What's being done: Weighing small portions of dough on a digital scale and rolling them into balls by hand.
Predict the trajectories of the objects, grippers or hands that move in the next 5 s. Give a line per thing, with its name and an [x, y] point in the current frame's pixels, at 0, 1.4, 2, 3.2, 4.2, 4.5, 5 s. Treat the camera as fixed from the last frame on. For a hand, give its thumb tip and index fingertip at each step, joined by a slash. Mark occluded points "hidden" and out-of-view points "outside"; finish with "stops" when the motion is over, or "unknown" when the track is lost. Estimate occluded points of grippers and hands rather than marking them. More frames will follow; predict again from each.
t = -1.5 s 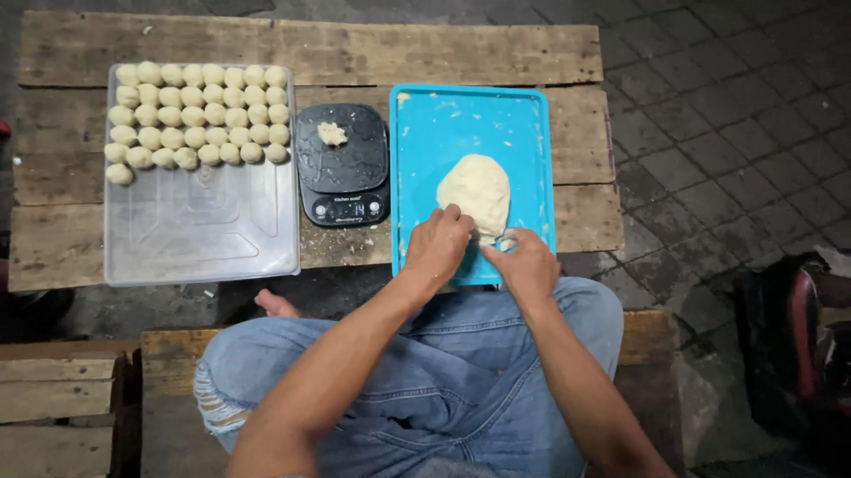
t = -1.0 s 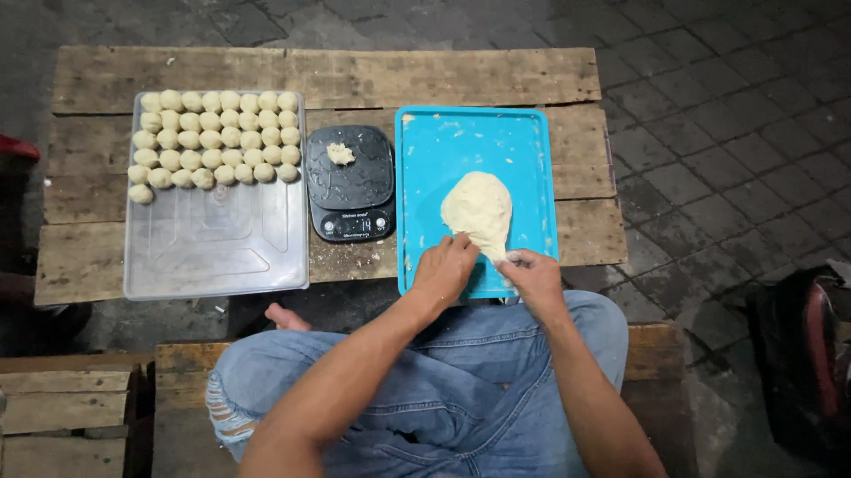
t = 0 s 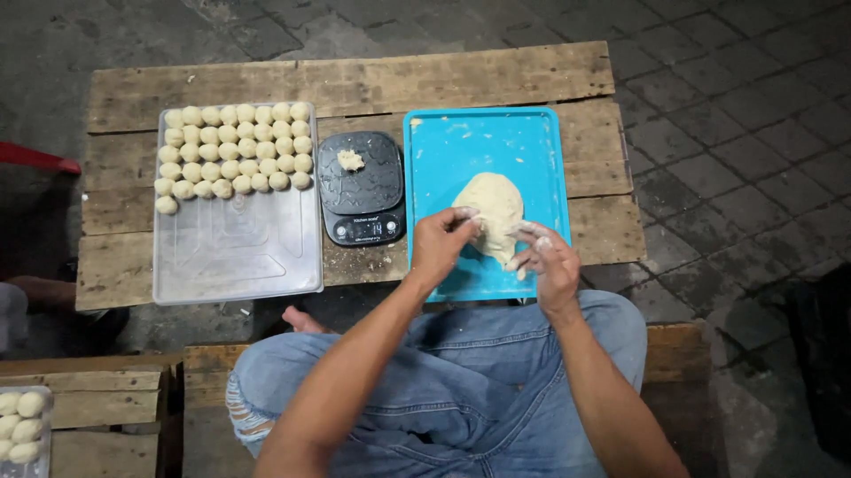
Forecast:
small dough portion: [350, 161] [350, 161] [350, 161] [517, 248] hidden hidden hidden
left hand: [474, 223]/[471, 209] [271, 135]/[277, 145] [308, 151]/[297, 147] [518, 251]/[511, 236] [462, 217]/[497, 210] [428, 247]/[468, 202] [474, 243]/[487, 227]
right hand: [543, 241]/[526, 225] [543, 228]/[533, 228] [540, 227]/[532, 226] [538, 211]/[514, 196] [467, 242]/[477, 192] [478, 245]/[504, 206] [457, 263]/[451, 212]

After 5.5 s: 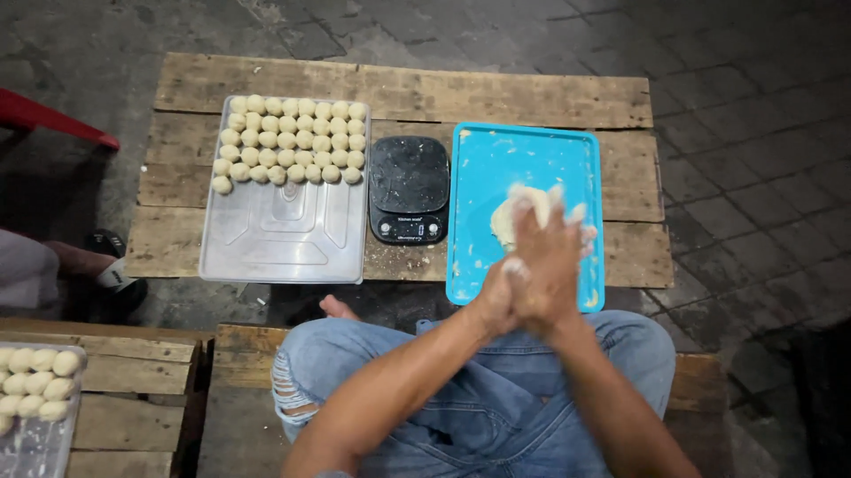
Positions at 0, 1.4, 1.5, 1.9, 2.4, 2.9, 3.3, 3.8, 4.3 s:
small dough portion: hidden [535, 272] [521, 266] [358, 173] [246, 193] [239, 189] stops
left hand: [520, 268]/[535, 224] [533, 253]/[542, 255] [524, 235]/[532, 249] [372, 179]/[363, 165] [244, 200]/[241, 187] [234, 198]/[229, 189] [233, 184]/[229, 189] [489, 271]/[484, 245] [484, 274]/[483, 248]
right hand: [515, 261]/[530, 201] [545, 243]/[555, 194] [589, 235]/[599, 193] [619, 245]/[607, 232] [608, 237]/[589, 239] [605, 235]/[588, 240] [596, 238]/[594, 236] [576, 191]/[578, 182] [547, 161]/[548, 158]

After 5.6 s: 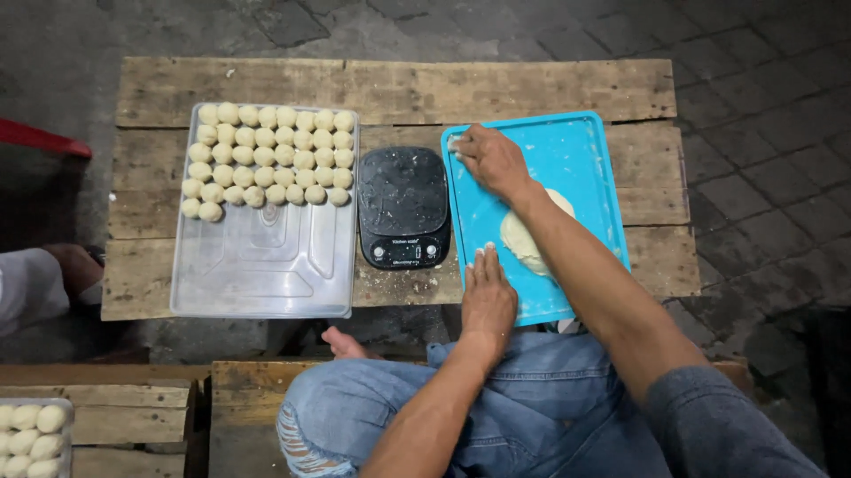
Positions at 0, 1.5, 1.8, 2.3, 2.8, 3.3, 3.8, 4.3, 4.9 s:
left hand: [501, 287]/[496, 261] [526, 318]/[526, 319] [525, 316]/[523, 317] [470, 271]/[449, 253] [385, 216]/[365, 195] [388, 213]/[380, 200] [356, 237]/[344, 223] [359, 258]/[363, 257] [398, 245]/[385, 232]
right hand: [457, 155]/[451, 148] [626, 284]/[633, 292] [618, 300]/[628, 304] [589, 266]/[596, 262] [609, 252]/[618, 249] [609, 252]/[618, 248] [612, 249]/[622, 246] [611, 251]/[622, 247] [582, 276]/[605, 251]

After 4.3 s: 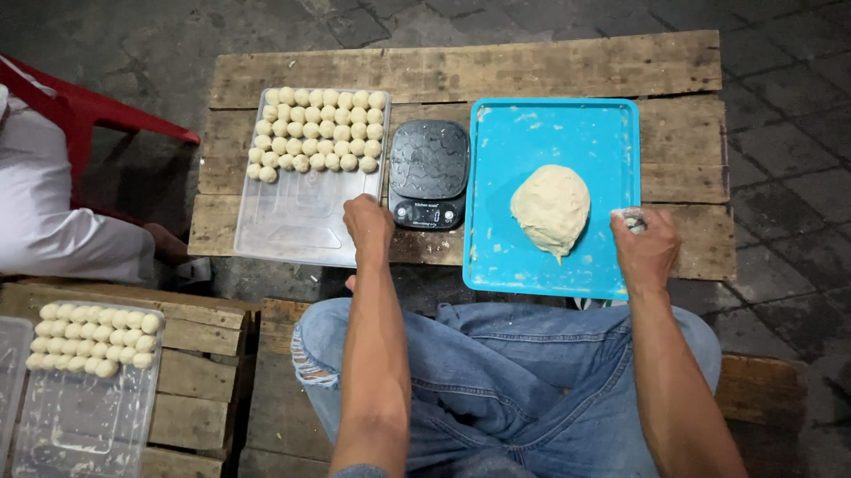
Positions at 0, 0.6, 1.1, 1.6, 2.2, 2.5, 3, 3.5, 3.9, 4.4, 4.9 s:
small dough portion: hidden hidden hidden hidden hidden hidden hidden [603, 251] [598, 249] [559, 241] [560, 228]
left hand: [376, 215]/[381, 216] [405, 202]/[394, 189] [541, 287]/[531, 269] [532, 273]/[528, 266] [532, 277]/[526, 268] [535, 277]/[526, 266] [532, 280]/[527, 266] [529, 276]/[529, 269] [540, 269]/[539, 260] [553, 245]/[554, 230] [543, 230]/[547, 219]
right hand: [615, 220]/[627, 217] [579, 241]/[602, 216] [560, 245]/[577, 237] [561, 234]/[583, 225] [581, 249]/[595, 239] [594, 241]/[613, 230] [595, 231]/[611, 234] [590, 251]/[613, 249] [611, 249]/[617, 242] [568, 244]/[564, 241] [608, 250]/[604, 241]

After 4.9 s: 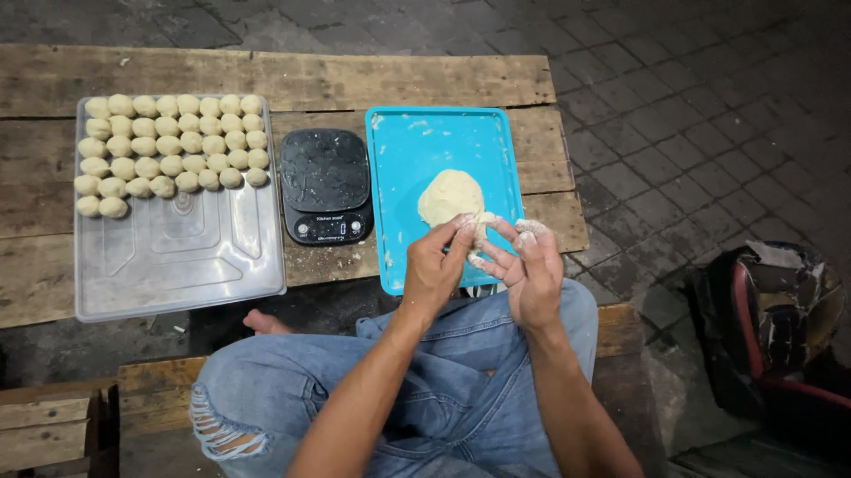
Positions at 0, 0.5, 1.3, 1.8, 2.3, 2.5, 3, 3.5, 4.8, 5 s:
small dough portion: [480, 224] [449, 231] [447, 231] [337, 147] [329, 171] [332, 179] stops
left hand: [471, 228]/[470, 217] [441, 223]/[433, 208] [444, 230]/[425, 204] [344, 158]/[340, 152] [331, 170]/[329, 158] [327, 167]/[326, 159] [429, 226]/[435, 215] [461, 279]/[462, 273] [466, 288]/[464, 268] [482, 255]/[469, 224]
right hand: [526, 238]/[520, 230] [499, 250]/[519, 208] [479, 251]/[474, 229] [508, 204]/[506, 203] [496, 217]/[500, 208] [499, 227]/[498, 216] [477, 253]/[493, 231] [481, 242]/[490, 231] [511, 237]/[518, 227] [493, 238]/[494, 231]

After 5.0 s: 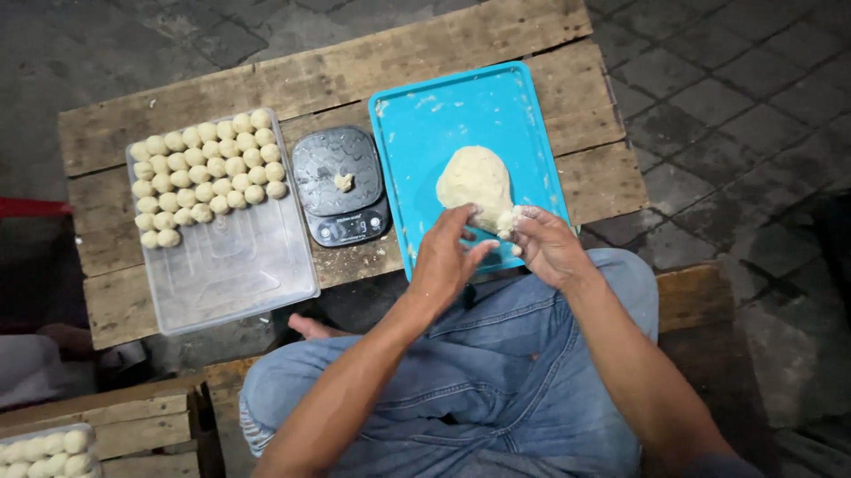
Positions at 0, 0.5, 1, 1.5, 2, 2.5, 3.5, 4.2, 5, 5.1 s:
left hand: [496, 248]/[478, 216] [475, 221]/[474, 215] [464, 214]/[460, 207] [461, 219]/[457, 206] [345, 179]/[339, 171] [336, 185]/[333, 175] [464, 222]/[459, 224] [481, 227]/[486, 212] [478, 240]/[491, 217] [476, 242]/[489, 219]
right hand: [514, 224]/[515, 215] [494, 228]/[488, 217] [523, 220]/[484, 216] [529, 228]/[489, 197] [541, 209]/[504, 190] [534, 206]/[510, 192] [526, 199]/[536, 195] [509, 238]/[522, 214] [535, 220]/[547, 211] [550, 215]/[561, 207]

